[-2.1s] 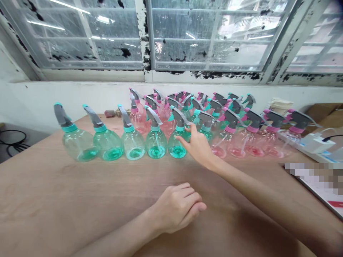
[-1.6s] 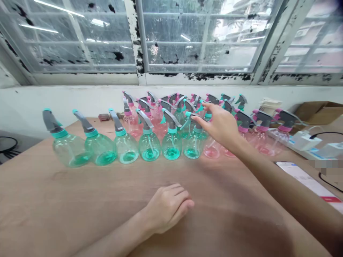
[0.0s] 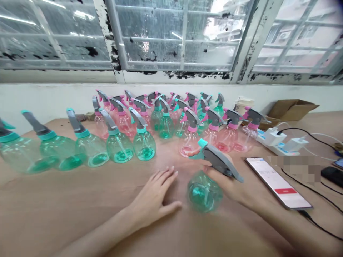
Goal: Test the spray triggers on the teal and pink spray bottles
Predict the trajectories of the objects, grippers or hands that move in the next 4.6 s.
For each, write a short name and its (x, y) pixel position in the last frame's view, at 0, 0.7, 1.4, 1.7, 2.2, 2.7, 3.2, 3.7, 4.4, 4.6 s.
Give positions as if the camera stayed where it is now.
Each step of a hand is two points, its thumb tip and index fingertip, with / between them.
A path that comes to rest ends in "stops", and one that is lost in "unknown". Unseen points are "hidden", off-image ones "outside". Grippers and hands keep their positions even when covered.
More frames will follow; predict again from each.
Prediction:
teal spray bottle: (208, 180) (193, 159) (196, 159) (196, 160) (197, 161) stops
left hand: (179, 204)/(179, 174) (168, 194)/(170, 172) stops
right hand: (206, 165)/(197, 165) (185, 150)/(188, 154) (187, 153)/(180, 140) (186, 153)/(183, 148) (186, 155)/(181, 148) (188, 155)/(182, 146) (189, 152)/(185, 148) (188, 153)/(184, 141) (189, 149)/(183, 145) (190, 150)/(182, 143)

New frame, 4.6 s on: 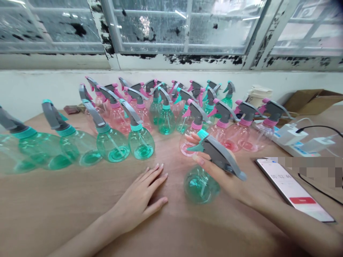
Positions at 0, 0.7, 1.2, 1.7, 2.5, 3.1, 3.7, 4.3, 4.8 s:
teal spray bottle: (204, 171) (206, 174) (207, 174) (178, 152) (166, 135) stops
pink spray bottle: (193, 128) (193, 128) (193, 128) (193, 128) (193, 128) (191, 136) (227, 186) (224, 182) (220, 171)
left hand: (166, 199)/(170, 176) (167, 199)/(169, 175) (166, 199)/(168, 176) (163, 212)/(170, 212) (162, 216)/(169, 216) (160, 210)/(169, 207) (162, 204)/(169, 200) (160, 194)/(167, 189) (172, 189)/(176, 174)
right hand: (193, 156)/(184, 146) (193, 163)/(186, 154) (202, 190)/(209, 155) (172, 161)/(182, 150) (168, 144)/(179, 127) (186, 138)/(197, 130) (225, 183)/(228, 144) (226, 164)/(210, 155) (219, 156)/(202, 146)

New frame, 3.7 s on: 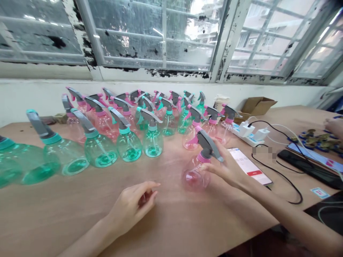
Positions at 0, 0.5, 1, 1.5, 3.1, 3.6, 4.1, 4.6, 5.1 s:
pink spray bottle: (199, 166) (197, 163) (193, 155) (190, 153) (192, 154) stops
left hand: (153, 193)/(159, 189) (151, 186)/(156, 181) (161, 183)/(164, 170) stops
right hand: (198, 164)/(199, 137) (197, 151)/(187, 147) (193, 146)/(180, 140) (191, 146)/(179, 142) (184, 144)/(186, 148) (182, 148)/(175, 145) unknown

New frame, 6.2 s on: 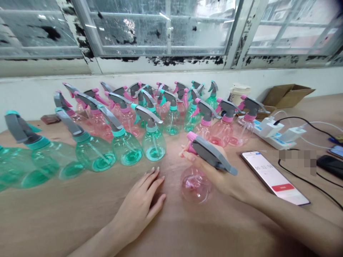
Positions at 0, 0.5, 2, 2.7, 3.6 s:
pink spray bottle: (198, 172) hidden (178, 135) stops
pink spray bottle: (204, 124) (204, 124) (204, 124) (204, 124) (242, 166)

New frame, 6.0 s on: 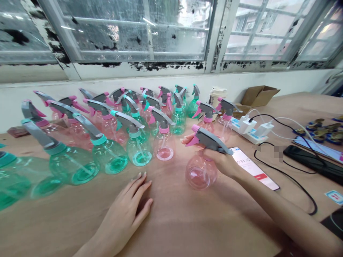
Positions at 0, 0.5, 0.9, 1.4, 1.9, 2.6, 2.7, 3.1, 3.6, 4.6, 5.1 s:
pink spray bottle: (203, 163) (203, 162) (202, 158) (202, 147) (196, 153) (201, 158) (199, 156) (202, 157) (201, 155) (202, 154) (205, 156)
left hand: (152, 201)/(152, 183) (152, 201)/(152, 183) (155, 200)/(156, 181) (167, 199)/(169, 179) (166, 199)/(169, 180) unknown
right hand: (199, 152)/(187, 143) (199, 151)/(189, 147) (199, 149)/(191, 142) (197, 152)/(204, 157) (201, 158)/(194, 154) (203, 160)/(203, 164) (199, 159)/(199, 162) (201, 159)/(198, 157) (199, 160)/(199, 159) (199, 156)/(198, 162) (201, 160)/(202, 162)

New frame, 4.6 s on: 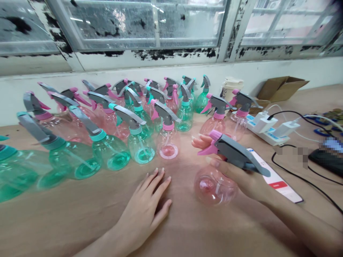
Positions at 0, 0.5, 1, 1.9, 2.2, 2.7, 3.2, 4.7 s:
pink spray bottle: (219, 172) (220, 176) (219, 172) (220, 177) (221, 177) (207, 151) (193, 132) (192, 130)
pink spray bottle: (215, 121) (215, 121) (215, 121) (215, 121) (215, 121) (215, 121) (215, 121) (221, 150)
right hand: (207, 160)/(206, 166) (209, 165)/(210, 166) (207, 162)/(200, 153) (205, 172)/(202, 143) (215, 177)/(218, 158) (204, 150)/(214, 142) (188, 128)/(197, 120) (217, 157)/(225, 144)

